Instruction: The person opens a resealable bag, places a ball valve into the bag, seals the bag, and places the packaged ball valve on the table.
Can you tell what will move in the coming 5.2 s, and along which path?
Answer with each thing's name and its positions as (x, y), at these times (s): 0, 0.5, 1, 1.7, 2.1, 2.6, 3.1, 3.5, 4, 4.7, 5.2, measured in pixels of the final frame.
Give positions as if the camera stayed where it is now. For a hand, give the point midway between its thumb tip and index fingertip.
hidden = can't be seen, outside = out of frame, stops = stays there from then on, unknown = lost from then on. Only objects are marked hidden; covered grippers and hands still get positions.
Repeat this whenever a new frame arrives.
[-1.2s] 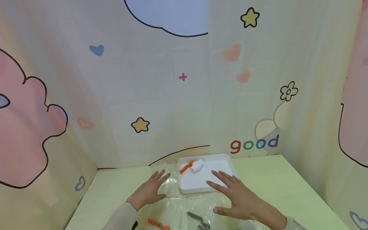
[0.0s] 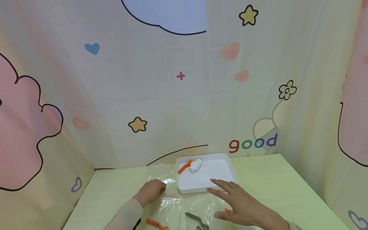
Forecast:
clear resealable bag with red zip line: (162, 178) (162, 177) (164, 174) (178, 167) (185, 164) (185, 164) (182, 165) (187, 168) (194, 177) (191, 188) (182, 189)
left hand: (163, 187) (160, 176) (163, 170) (175, 166) (182, 167) (186, 169) (188, 173) (183, 175) (180, 177) (179, 175) (170, 176)
right hand: (210, 196) (210, 190) (206, 184) (196, 170) (192, 169) (198, 166) (201, 166) (207, 166) (210, 168) (201, 170) (199, 174)

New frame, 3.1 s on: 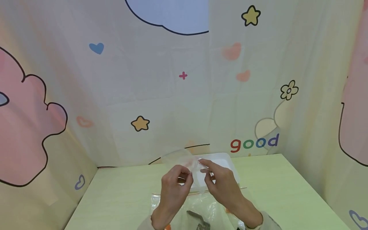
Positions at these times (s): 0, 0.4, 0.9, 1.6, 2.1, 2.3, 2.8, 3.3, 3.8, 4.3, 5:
clear resealable bag with red zip line: (184, 163) (189, 167) (197, 175) (194, 185) (185, 187) (183, 188) (180, 191) (179, 192) (178, 192) stops
white ball valve with orange handle: (194, 165) (194, 165) (194, 165) (194, 165) (194, 165) (194, 165) (194, 165) (194, 165) (184, 168) (194, 162) (194, 163)
left hand: (190, 171) (185, 173) (182, 175) (181, 173) (173, 174) (171, 175) (169, 177) (169, 178) stops
right hand: (203, 164) (209, 164) (212, 167) (203, 169) (201, 172) (199, 172) (194, 165) (186, 163) (184, 168) (183, 169) (183, 172)

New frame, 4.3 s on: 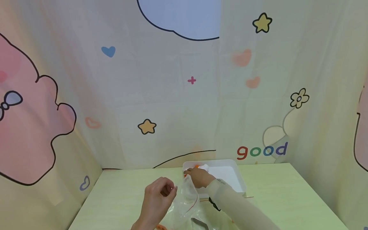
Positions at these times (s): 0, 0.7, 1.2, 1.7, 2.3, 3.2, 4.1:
white ball valve with orange handle: (200, 167) (200, 168) (201, 167) (200, 167) (202, 168) (208, 169) (214, 162)
left hand: (177, 185) (176, 186) (176, 185) (176, 186) (177, 186) (179, 185) (184, 180)
right hand: (188, 174) (188, 177) (188, 177) (190, 177) (196, 168) (207, 156) (221, 149)

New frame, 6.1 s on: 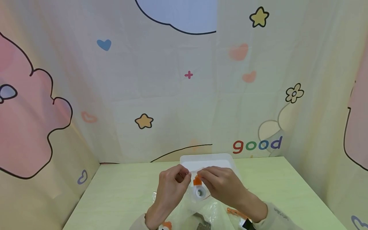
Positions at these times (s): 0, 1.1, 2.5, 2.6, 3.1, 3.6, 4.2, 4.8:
clear resealable bag with red zip line: (195, 199) (195, 198) (193, 193) (194, 193) (197, 191) (202, 194) (201, 202) (200, 205)
white ball valve with orange handle: (200, 188) (194, 200) (188, 194) (189, 194) (196, 198) (206, 202) (202, 213) (197, 214)
left hand: (191, 171) (189, 169) (185, 164) (186, 165) (185, 166) (189, 167) (200, 175) (200, 178)
right hand: (198, 172) (201, 175) (200, 184) (200, 182) (206, 177) (210, 173) (206, 179) (204, 179)

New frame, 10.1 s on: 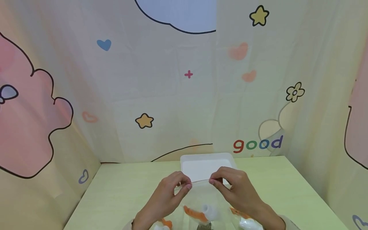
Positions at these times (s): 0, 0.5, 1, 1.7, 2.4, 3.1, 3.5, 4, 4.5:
clear resealable bag with red zip line: (204, 205) (205, 204) (205, 203) (205, 202) (204, 202) (206, 203) (196, 204) (179, 206) (158, 210)
white ball valve with orange handle: (205, 213) (206, 213) (207, 211) (208, 209) (206, 209) (210, 209) (198, 209) (178, 211) (157, 216)
left hand: (192, 182) (191, 182) (189, 183) (186, 184) (184, 183) (181, 185) (175, 182) (159, 181) (139, 182)
right hand: (209, 179) (210, 178) (212, 177) (213, 176) (214, 175) (217, 174) (216, 178) (203, 181) (181, 189)

